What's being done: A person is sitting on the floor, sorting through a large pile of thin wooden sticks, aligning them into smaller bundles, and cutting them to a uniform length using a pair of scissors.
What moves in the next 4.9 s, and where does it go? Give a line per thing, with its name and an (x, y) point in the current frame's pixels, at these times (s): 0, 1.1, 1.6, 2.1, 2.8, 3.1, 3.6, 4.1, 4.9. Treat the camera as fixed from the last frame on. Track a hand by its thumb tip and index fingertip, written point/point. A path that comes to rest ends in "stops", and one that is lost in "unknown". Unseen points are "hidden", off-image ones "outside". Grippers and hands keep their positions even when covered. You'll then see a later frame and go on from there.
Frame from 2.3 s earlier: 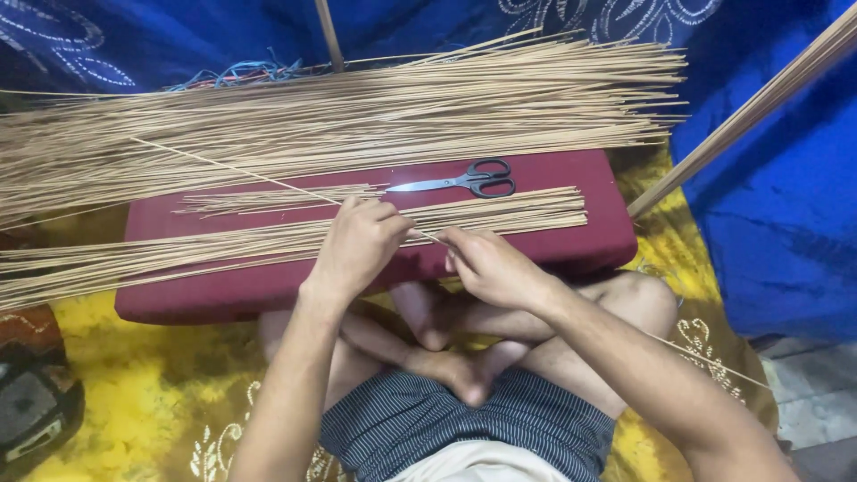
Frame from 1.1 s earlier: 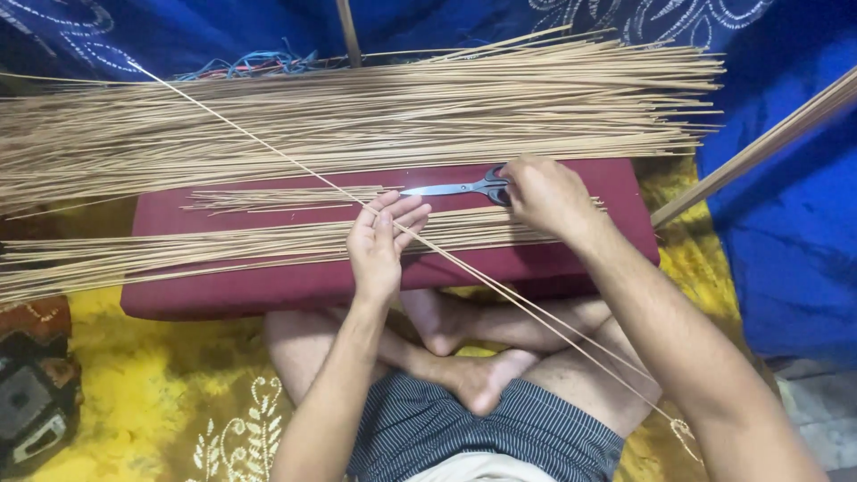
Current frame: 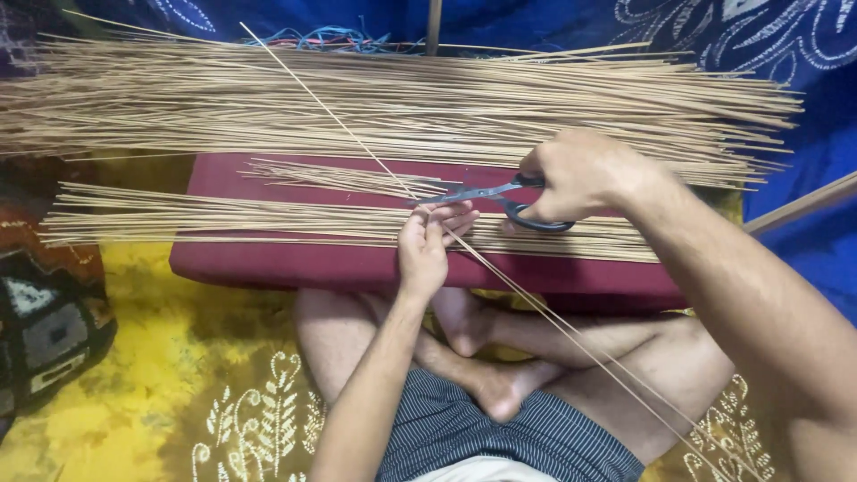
black-handled scissors: (498, 194) (464, 197) (473, 183) (512, 163) (525, 161) stops
pair of long thin wooden sticks: (495, 272) (510, 302) (544, 343) (554, 354) (574, 257) (621, 257) (613, 262) (535, 233) (389, 218)
left hand: (433, 212)/(450, 200) (433, 216)/(453, 204) (435, 216)/(453, 204) (432, 215)/(448, 205) (292, 180)/(297, 162) (291, 188)/(253, 189) (525, 250)/(523, 246) (462, 234)/(458, 226) (442, 220)/(439, 218)
right hand: (515, 220)/(546, 200) (492, 209)/(504, 182) (499, 202)/(511, 173) (556, 184)/(555, 175) (562, 252)/(549, 268) (571, 243)/(555, 244) (564, 262)/(549, 255) (600, 244)/(584, 237) (679, 245)/(666, 244)

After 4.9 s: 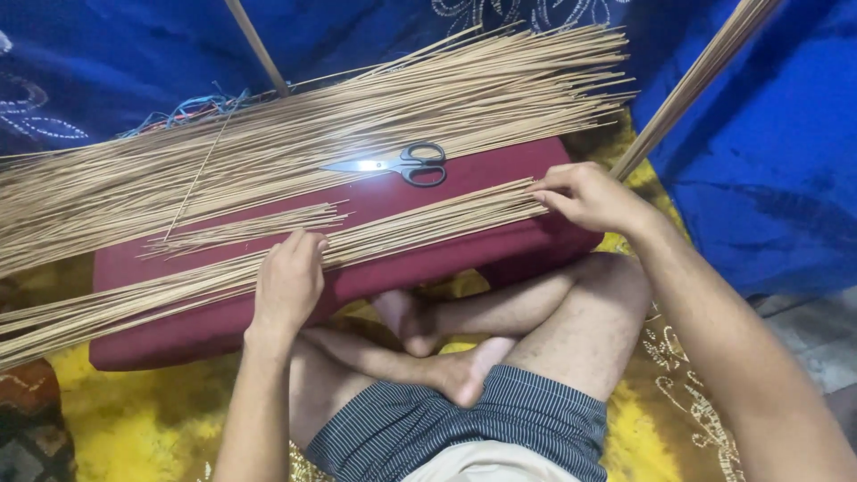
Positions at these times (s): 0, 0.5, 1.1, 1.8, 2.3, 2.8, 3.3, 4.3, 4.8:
black-handled scissors: (394, 165) (394, 165) (394, 165) (394, 165) (394, 165) (394, 165) (373, 165) (406, 194) (403, 194)
short thin wooden stick piece: (200, 174) (200, 174) (200, 174) (200, 174) (200, 174) (216, 164) hidden hidden hidden
left hand: (325, 243)/(323, 242) (335, 255)/(340, 249) (338, 259)/(342, 254) (337, 262)/(340, 256) (259, 251)/(260, 245) (183, 218)/(178, 211) (200, 228)/(203, 236) (269, 207)/(265, 203) (281, 191)/(272, 198)
right hand: (543, 197)/(535, 200) (549, 197)/(547, 186) (544, 204)/(543, 193) (558, 198)/(553, 184) (509, 181)/(500, 169) (315, 212)/(307, 204) (354, 163)/(350, 155) (403, 200)/(397, 189) (402, 198)/(395, 189)

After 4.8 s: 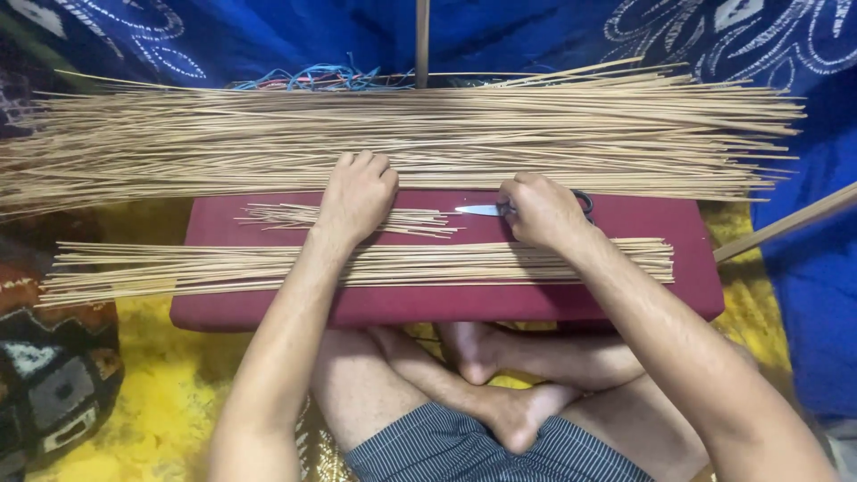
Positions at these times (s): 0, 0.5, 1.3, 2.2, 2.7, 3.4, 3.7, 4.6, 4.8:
long thin wooden stick: hidden hidden (420, 194) (364, 230) (377, 218) (363, 237) (375, 234) (362, 248) (364, 246)
left hand: (398, 180)/(388, 185) (391, 179)/(390, 179) (407, 197)/(417, 193) (450, 230)/(462, 223) (506, 218)/(523, 215) (479, 246)/(479, 234) (474, 243)/(481, 232) (481, 247)/(478, 256) (490, 248)/(487, 260)
right hand: (513, 216)/(508, 205) (516, 221)/(517, 204) (516, 205)/(513, 197) (603, 237)/(606, 230) (677, 229)/(671, 219) (646, 247)/(646, 241) (676, 248)/(670, 240) (671, 235)/(691, 211) (679, 237)/(701, 212)

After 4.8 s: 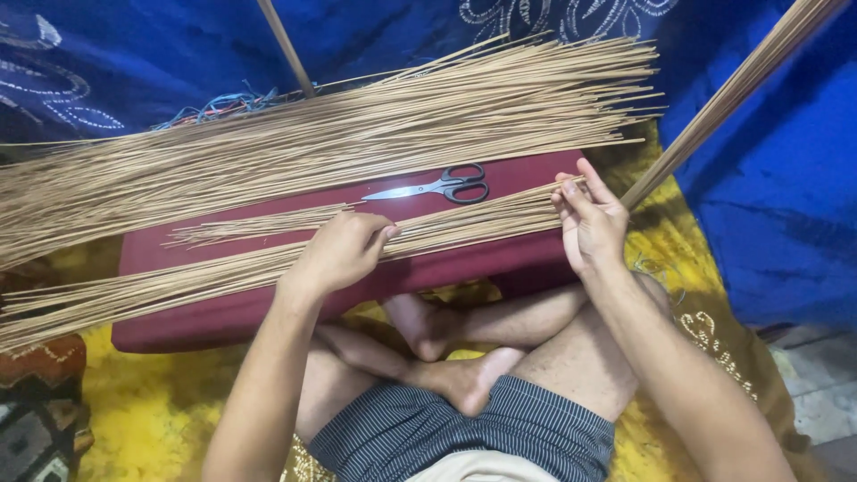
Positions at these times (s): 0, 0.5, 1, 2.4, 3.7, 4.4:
long thin wooden stick: (274, 249) (284, 249) (281, 251) (414, 235) (419, 256) (428, 260)
left hand: (387, 228)/(392, 240) (392, 239)/(387, 260) (392, 239)/(387, 249) (405, 238)/(396, 236) (404, 252)/(395, 249) (340, 221)/(341, 196)
right hand: (569, 187)/(585, 161) (582, 184)/(596, 161) (581, 182)/(592, 163) (487, 243)/(477, 242) (431, 260)/(419, 253) (452, 264)/(436, 271)

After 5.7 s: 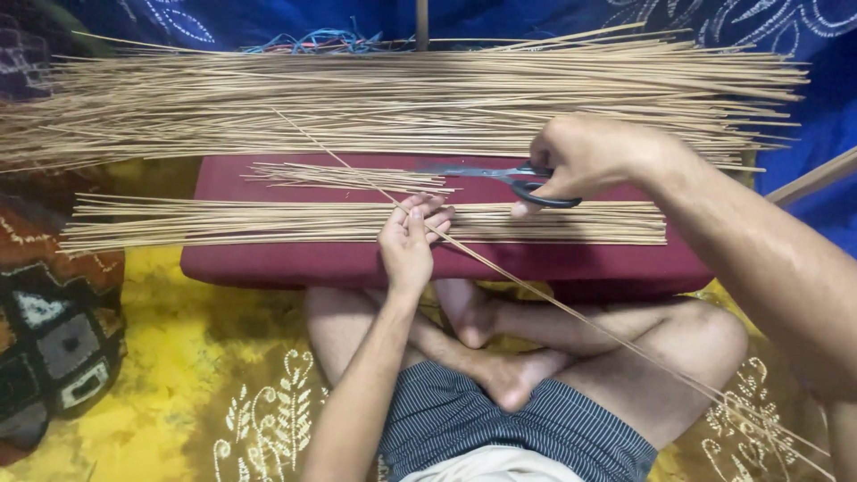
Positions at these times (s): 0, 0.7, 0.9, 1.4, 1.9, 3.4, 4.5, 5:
black-handled scissors: (506, 177) (449, 191) (448, 194) (444, 193) (444, 195) (506, 168) (500, 158) (500, 158)
long thin wooden stick: (516, 280) (527, 287) (525, 286) (526, 286) (528, 291) (578, 362) (720, 260) (538, 223)
left hand: (413, 211)/(423, 192) (419, 213)/(433, 198) (421, 213)/(435, 198) (423, 215)/(436, 197) (425, 214)/(439, 198) (421, 218)/(434, 206) (495, 243)/(503, 224) (470, 228)/(469, 207)
right hand: (523, 218)/(552, 185) (472, 208)/(495, 183) (471, 215)/(499, 184) (466, 207)/(491, 182) (463, 205)/(480, 179) (541, 180)/(540, 163) (533, 240)/(521, 239) (578, 231)/(573, 236)

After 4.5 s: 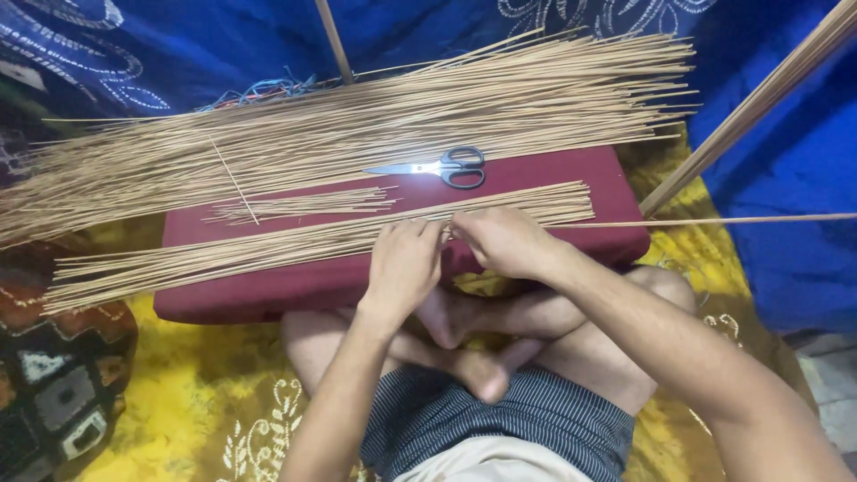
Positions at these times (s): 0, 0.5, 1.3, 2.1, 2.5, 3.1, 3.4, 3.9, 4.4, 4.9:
long thin wooden stick: (636, 222) (474, 217) (347, 235) (331, 230) (333, 232) hidden hidden hidden hidden hidden
left hand: (441, 242)/(446, 224) (412, 232)/(410, 213) (425, 229)/(430, 200) (430, 212)/(427, 181) (429, 220)/(428, 188) (417, 226)/(419, 212) (419, 227)/(421, 213) (419, 230)/(419, 213) (288, 217)/(285, 213) (245, 201)/(233, 196)
right hand: (471, 233)/(463, 235) (511, 219)/(509, 224) (513, 219)/(520, 218) (603, 197)/(604, 187) (600, 197)/(602, 184) (599, 206)/(602, 192) (601, 204)/(609, 183) (599, 207)/(605, 186) (470, 198)/(469, 181) (361, 207)/(360, 195)

